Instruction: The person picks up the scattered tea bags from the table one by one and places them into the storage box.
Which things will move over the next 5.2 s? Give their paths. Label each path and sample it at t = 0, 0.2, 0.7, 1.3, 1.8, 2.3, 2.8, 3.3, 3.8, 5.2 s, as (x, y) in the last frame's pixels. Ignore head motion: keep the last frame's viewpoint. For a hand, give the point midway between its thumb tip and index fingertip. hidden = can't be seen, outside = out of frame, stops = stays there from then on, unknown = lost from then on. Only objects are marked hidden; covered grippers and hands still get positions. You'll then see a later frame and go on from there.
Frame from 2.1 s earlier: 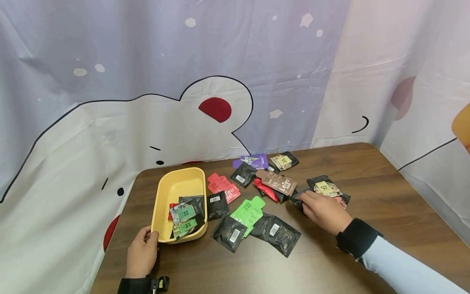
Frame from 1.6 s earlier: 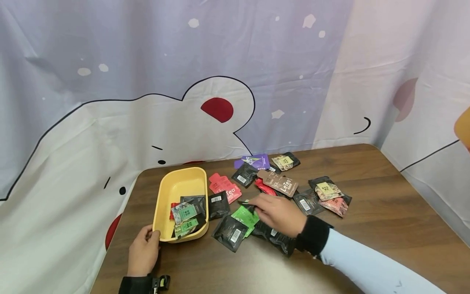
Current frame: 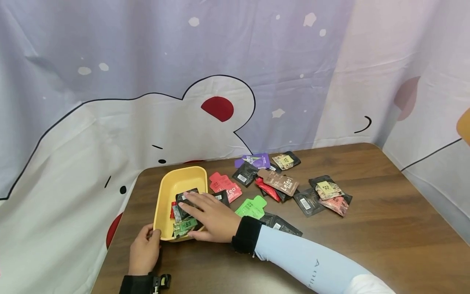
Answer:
black tea bag: (286, 227) (286, 227) (286, 227) (286, 227) (283, 239) (287, 238) (289, 235) (284, 230) (239, 216) (179, 221)
right hand: (184, 221) (190, 221) (219, 221) (263, 224) (282, 236) (289, 240) (294, 240) (290, 241) (243, 225) (182, 220)

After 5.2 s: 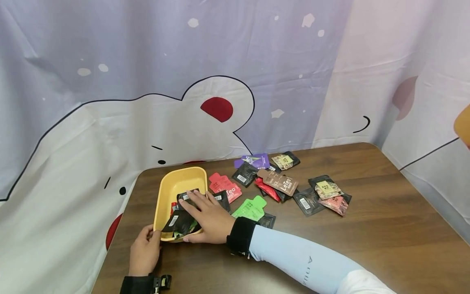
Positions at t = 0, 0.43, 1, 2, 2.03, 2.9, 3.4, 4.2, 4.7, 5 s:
brown Lefeo tea packet: (279, 181) (279, 181) (279, 181) (275, 181) (275, 182) (269, 177) (227, 185) (171, 212) (185, 209) (185, 209)
right hand: (182, 221) (195, 214) (233, 194) (281, 187) (281, 187) (275, 182) (229, 189) (179, 216) (172, 218) unknown

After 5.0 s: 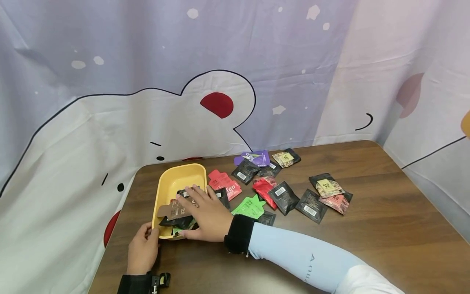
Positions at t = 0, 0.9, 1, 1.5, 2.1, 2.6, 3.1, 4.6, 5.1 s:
black tea bag: (311, 207) (311, 207) (311, 207) (308, 205) (309, 201) (300, 193) (269, 197) (185, 214) (182, 215)

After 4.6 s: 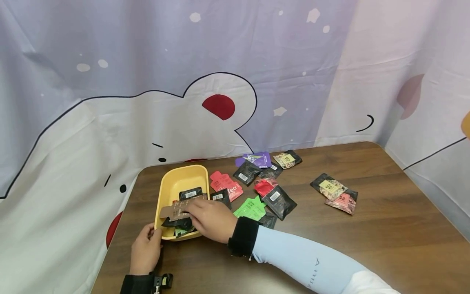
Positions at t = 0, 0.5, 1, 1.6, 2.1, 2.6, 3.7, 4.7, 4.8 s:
black tea bag: (187, 215) (184, 215) (187, 225) stops
black tea bag: (279, 203) (279, 203) (279, 203) (279, 203) (279, 203) hidden (277, 201) (274, 192) (268, 190)

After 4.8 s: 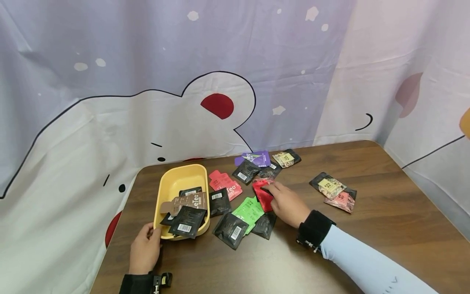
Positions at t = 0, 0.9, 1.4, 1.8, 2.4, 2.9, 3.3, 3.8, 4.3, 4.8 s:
black tea bag: (267, 189) (219, 196) (181, 204) (175, 211) (184, 214) stops
right hand: (270, 194) (221, 197) (185, 207) (175, 211) (167, 217) (174, 222) (199, 211) (251, 194) (292, 191) (318, 190)

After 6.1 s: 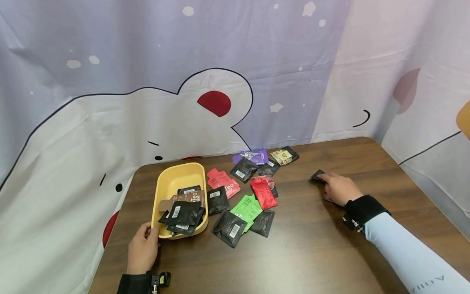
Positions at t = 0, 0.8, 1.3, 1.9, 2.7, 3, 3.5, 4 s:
black tea bag with yellow label: (319, 176) (310, 173) (277, 177) (237, 185) (184, 195) (172, 204) (173, 204) (182, 211)
right hand: (326, 181) (317, 174) (284, 178) (243, 185) (190, 197) (177, 205) (174, 208) (178, 208)

